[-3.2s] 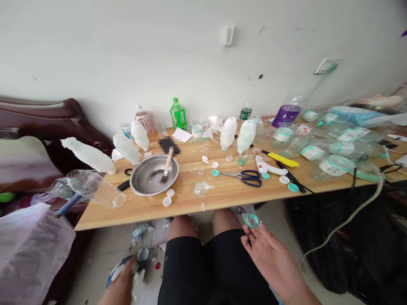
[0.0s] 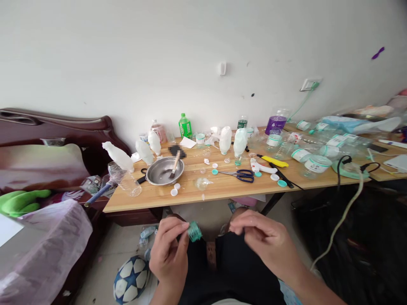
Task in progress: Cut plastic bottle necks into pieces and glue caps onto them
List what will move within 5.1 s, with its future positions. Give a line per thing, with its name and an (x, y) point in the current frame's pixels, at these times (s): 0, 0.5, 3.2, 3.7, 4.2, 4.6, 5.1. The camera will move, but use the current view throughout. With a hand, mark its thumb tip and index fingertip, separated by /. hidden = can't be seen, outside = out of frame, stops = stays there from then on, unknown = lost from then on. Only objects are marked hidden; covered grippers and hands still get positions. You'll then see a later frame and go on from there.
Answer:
green bottle neck ring: (194, 231) (200, 208) (205, 201) (209, 201) (205, 195) (199, 203) (189, 188)
white hot glue gun: (261, 168) (257, 164) hidden hidden (270, 215) (276, 157) (262, 161)
left hand: (186, 228)/(187, 226) (202, 206)/(202, 210) (197, 209)/(202, 204) (202, 204)/(204, 203) (204, 196)/(200, 199) (202, 206)/(200, 206) (190, 188)/(190, 192)
right hand: (247, 224)/(236, 227) (258, 166)/(260, 164) unknown

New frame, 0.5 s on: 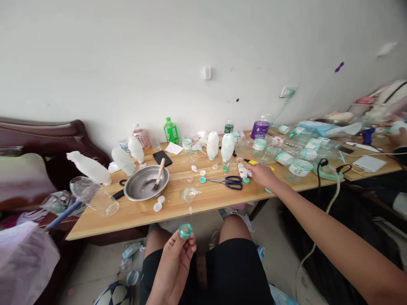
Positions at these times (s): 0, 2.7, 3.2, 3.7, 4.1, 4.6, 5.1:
green bottle neck ring: (186, 231) (190, 227) (195, 226) (191, 215) (185, 223) (173, 207) (180, 206)
white hot glue gun: (245, 171) hidden hidden (263, 237) (263, 164) (250, 168) (253, 172)
left hand: (187, 230)/(188, 234) (181, 238)/(185, 235) (187, 229)/(189, 230) (190, 216)/(186, 219) (189, 226)/(187, 227) (174, 207)/(174, 211) (177, 208)/(175, 212)

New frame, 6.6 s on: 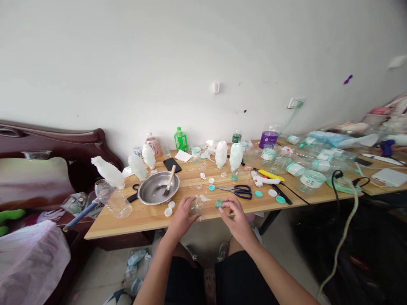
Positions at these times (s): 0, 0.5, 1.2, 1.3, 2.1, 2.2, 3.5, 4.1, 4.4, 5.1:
green bottle neck ring: (219, 204) (213, 225) (218, 231) (219, 233) (219, 230) (221, 230) (230, 231) (214, 223) (207, 219) (199, 170)
clear cut bottle top: (196, 207) (199, 225) (216, 226) (220, 228) (232, 234) (234, 234) (235, 246) (216, 240) (209, 233) (199, 180)
left hand: (198, 215)/(198, 199) (205, 241)/(195, 210) (213, 235)/(217, 224) (216, 236)/(219, 223) (228, 244)/(226, 222) (232, 246)/(228, 220) (248, 273)/(218, 224) (210, 233)/(205, 228) (203, 230)/(201, 227) (197, 174)/(199, 174)
right hand: (223, 209)/(222, 210) (219, 229)/(217, 231) (227, 239)/(223, 241) (228, 241)/(226, 245) (230, 237)/(220, 236) (232, 238)/(220, 235) (244, 236)/(244, 235) (225, 230)/(225, 229) (218, 225)/(219, 229) (204, 172)/(202, 173)

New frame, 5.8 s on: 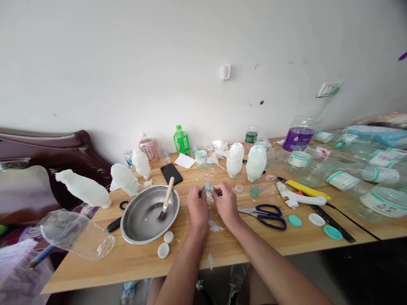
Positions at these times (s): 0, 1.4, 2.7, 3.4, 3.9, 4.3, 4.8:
left hand: (202, 191)/(205, 192) (203, 191)/(206, 191) (201, 194)/(204, 189) (205, 193)/(209, 191) (206, 192)/(209, 195) (206, 191)/(209, 194) (212, 192)/(206, 183)
right hand: (212, 189)/(213, 191) (213, 189)/(212, 192) (213, 190)/(209, 185) (216, 191)/(209, 185) (214, 191)/(208, 187) (213, 190)/(208, 188) (218, 186)/(215, 182)

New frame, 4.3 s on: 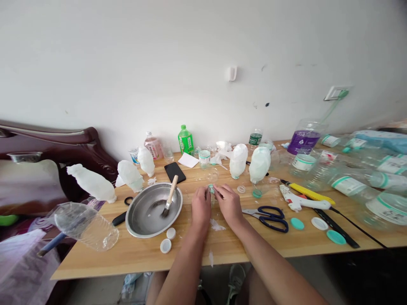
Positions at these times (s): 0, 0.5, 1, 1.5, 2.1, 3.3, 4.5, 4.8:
green bottle neck ring: (211, 187) (215, 182) (220, 181) (219, 181) (210, 183) (210, 184) (220, 241) (211, 250)
clear cut bottle top: (212, 197) (213, 191) (219, 190) (217, 191) (211, 192) (211, 195) (220, 257) (216, 267)
left hand: (209, 191)/(212, 193) (215, 191)/(209, 183) (202, 188)/(207, 191) (214, 191)/(211, 185) (208, 191)/(209, 186) (207, 190)/(209, 191) (221, 266)/(214, 232) (225, 264)/(221, 242)
right hand: (216, 190)/(211, 187) (221, 186)/(218, 181) (227, 183)/(225, 183) (224, 185)/(222, 182) (218, 189)/(217, 184) (215, 188)/(211, 188) (226, 247)/(224, 235) (223, 258)/(217, 244)

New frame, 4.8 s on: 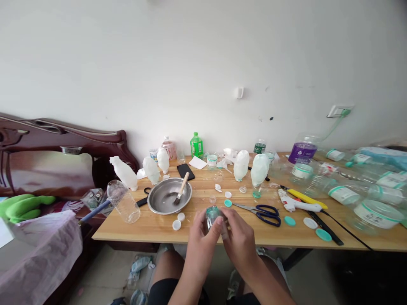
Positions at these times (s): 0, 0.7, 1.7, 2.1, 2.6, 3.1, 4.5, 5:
green bottle neck ring: (212, 213) (211, 184) stops
clear cut bottle top: (215, 223) (211, 193) stops
left hand: (221, 217)/(220, 210) (208, 193)/(208, 184) (207, 190)/(208, 184) (209, 188)/(208, 188) (210, 187)/(208, 188) (209, 188)/(210, 188) (208, 191)/(210, 184) (209, 188)/(210, 188)
right hand: (220, 219)/(217, 211) (214, 189)/(216, 193) (213, 190)/(216, 189) (212, 192)/(215, 191) (212, 192)/(216, 191) (214, 188)/(215, 187) (216, 187)/(214, 182) (212, 190)/(214, 190)

